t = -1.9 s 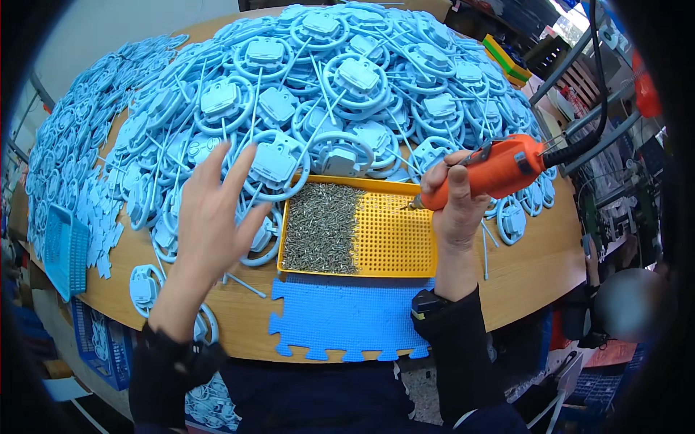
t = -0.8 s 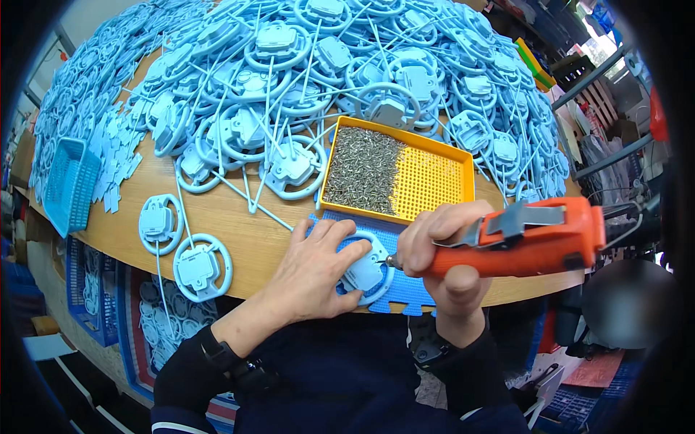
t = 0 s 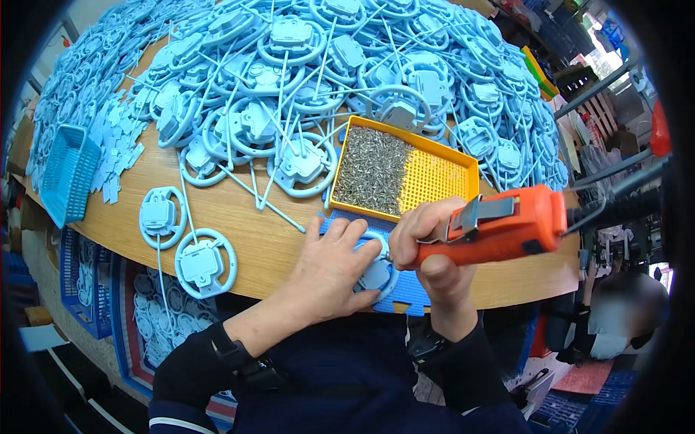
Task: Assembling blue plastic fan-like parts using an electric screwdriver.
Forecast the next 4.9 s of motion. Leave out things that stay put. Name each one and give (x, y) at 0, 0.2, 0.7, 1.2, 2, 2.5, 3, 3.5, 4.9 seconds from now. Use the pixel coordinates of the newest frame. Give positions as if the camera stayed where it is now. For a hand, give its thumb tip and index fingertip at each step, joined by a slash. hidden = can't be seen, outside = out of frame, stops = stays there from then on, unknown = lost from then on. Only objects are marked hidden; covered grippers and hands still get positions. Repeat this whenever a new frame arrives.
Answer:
orange electric screwdriver: (491, 230) (544, 218) (532, 157) (522, 147) (503, 275) (477, 270) (504, 215) (511, 218) (547, 231)
blue plastic wheel with rod: (367, 267) (303, 290) hidden hidden hidden hidden hidden hidden hidden
blue plastic wheel with rod: (162, 217) (162, 217) (162, 217) (162, 217) (162, 217) (162, 217) (162, 217) (141, 237) hidden
blue plastic wheel with rod: (303, 164) (303, 164) (303, 164) (296, 186) (368, 256) (364, 250) (173, 310) hidden hidden
left hand: (369, 292)/(374, 249) (300, 311)/(298, 269) (284, 226)/(287, 197) (280, 200)/(302, 170) (372, 274)/(365, 232) (376, 266)/(364, 233) (205, 310)/(167, 274) (166, 230)/(142, 207) (273, 108)/(297, 66)
right hand: (432, 264)/(422, 221) (529, 241)/(497, 198) (510, 149)/(499, 139) (503, 137)/(491, 132) (461, 333)/(434, 254) (378, 327)/(389, 262) (506, 242)/(469, 202) (505, 236)/(478, 203) (533, 254)/(510, 218)

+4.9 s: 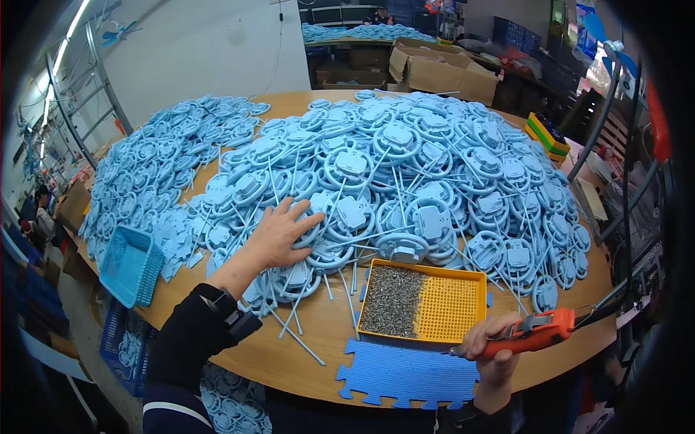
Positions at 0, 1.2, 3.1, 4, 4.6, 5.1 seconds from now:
orange electric screwdriver: (523, 334) (514, 282) (509, 345) (497, 330) (527, 267) (525, 265)
blue plastic wheel with rod: (295, 226) (366, 367) (366, 367) (366, 367) (380, 361) (393, 362)
blue plastic wheel with rod: hidden (315, 300) (420, 365) (421, 365) (438, 375) (438, 375)
left hand: (306, 252)/(321, 215) (306, 316)/(309, 289) (424, 383)/(416, 350) (426, 383)/(419, 349) (397, 388)/(384, 349) (395, 385)/(382, 351)
right hand: (504, 358)/(493, 329) (496, 290)/(488, 272) (492, 362)/(479, 330) (459, 354)/(458, 330) (507, 267)/(504, 255) (507, 263)/(505, 257)

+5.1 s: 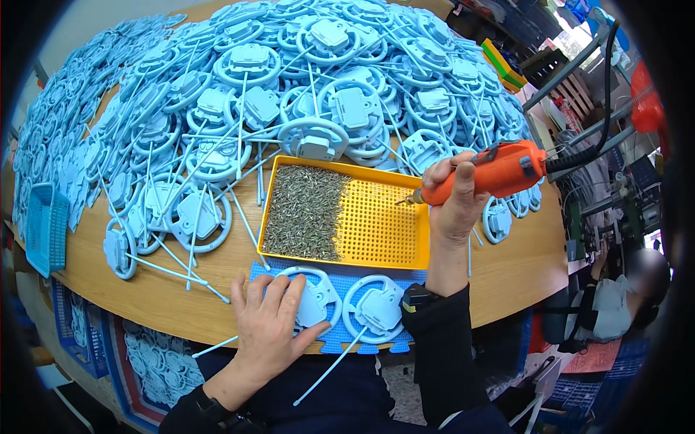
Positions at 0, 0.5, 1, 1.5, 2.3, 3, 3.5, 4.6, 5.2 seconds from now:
orange electric screwdriver: (489, 174) (505, 180) (405, 294) (400, 288) (432, 341) (399, 305) (409, 275) (341, 405) (369, 366)
blue plastic wheel with rod: (308, 301) (300, 309) (285, 316) (281, 315) (272, 314) (286, 308) (279, 327) hidden hidden
blue plastic wheel with rod: (119, 248) (119, 248) (119, 248) (119, 248) (119, 248) (119, 248) (119, 248) (119, 248) (94, 245)
right hand: (465, 166)/(458, 160) (488, 174)/(473, 160) (359, 332)/(348, 265) (370, 325)/(362, 255) (437, 401)/(382, 307) (347, 344)/(347, 271) (377, 297)/(369, 255) outside/(296, 341) (346, 415)/(321, 319)

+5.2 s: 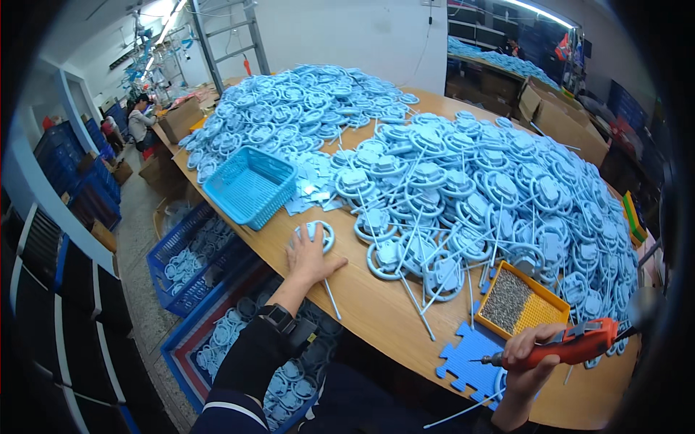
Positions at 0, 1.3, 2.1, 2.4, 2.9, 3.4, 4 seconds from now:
orange electric screwdriver: (565, 345) (566, 347) (559, 327) (616, 341) (605, 360) (612, 344) (619, 318)
blue plastic wheel with rod: (506, 385) (506, 385) (506, 385) (506, 385) (486, 381) hidden hidden
blue plastic wheel with rod: (314, 238) (460, 367) (453, 367) (356, 354) hidden hidden hidden
left hand: (339, 257)/(319, 226) (456, 384)/(472, 351) (437, 387)/(454, 355) (398, 400)/(416, 364) (471, 406)/(502, 387) (417, 358)/(450, 332) (536, 269)/(555, 226)
right hand: (556, 362)/(543, 335) (541, 362)/(530, 338) (536, 349)/(528, 329) (597, 346)/(599, 335) (578, 357)/(586, 352) (585, 343)/(593, 337) (571, 329)/(580, 323)

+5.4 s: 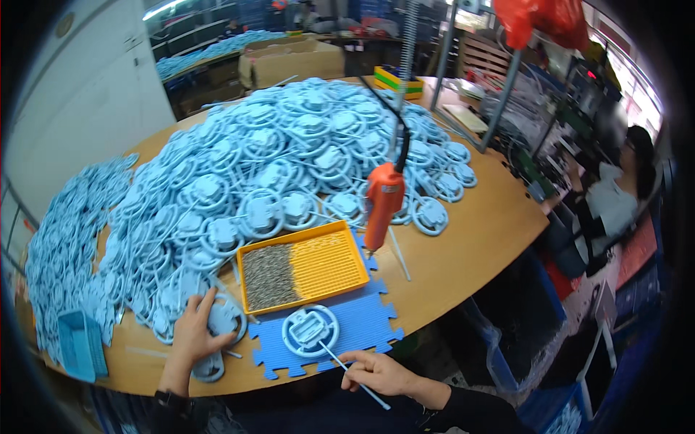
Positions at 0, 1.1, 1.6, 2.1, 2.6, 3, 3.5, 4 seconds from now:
blue plastic wheel with rod: (309, 330) (303, 337) (297, 337) (292, 342) (289, 339) stops
small blue plastic cover plate: hidden hidden hidden hidden (412, 234) (328, 355) (308, 371) (331, 367)
left hand: (229, 338)/(208, 292) (323, 384)/(333, 350) (304, 383)/(307, 349) (295, 386)/(295, 352) (283, 381)/(287, 348) (322, 364)/(319, 354) (299, 373)/(304, 367) (322, 382)/(324, 363)
right hand: (348, 371)/(336, 359) (332, 208)/(325, 207) (327, 221)/(322, 211) (319, 223)/(318, 220) (413, 227)/(417, 227) (344, 356)/(341, 352) (327, 366)/(320, 365) (337, 364)/(324, 349)

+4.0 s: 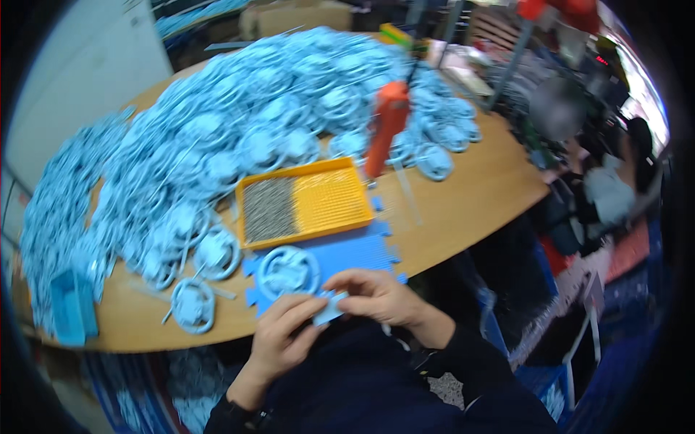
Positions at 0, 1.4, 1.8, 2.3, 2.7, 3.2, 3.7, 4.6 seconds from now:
orange electric screwdriver: (387, 125) (387, 125) (387, 125) (384, 135) (350, 111) (360, 111) (361, 114) (330, 162)
blue plastic wheel with rod: (289, 273) (287, 276) (286, 278) (288, 276) (287, 278) (306, 270) stops
small blue plastic cover plate: (330, 307) (291, 271) (291, 275) (290, 272) (289, 275) (310, 268) (310, 269) hidden
left hand: (320, 325)/(323, 302) (295, 303)/(280, 268) (293, 305)/(286, 273) (299, 300)/(299, 270) (300, 305)/(301, 275) (314, 297)/(320, 275) (316, 298)/(320, 275) (316, 257)/(301, 243)
right hand: (337, 305)/(323, 288) (303, 275)/(293, 260) (302, 279)/(295, 265) (387, 154)/(390, 127) (336, 141)/(343, 119) (353, 118)/(357, 119) (349, 118)/(357, 122) (367, 162)/(342, 158)

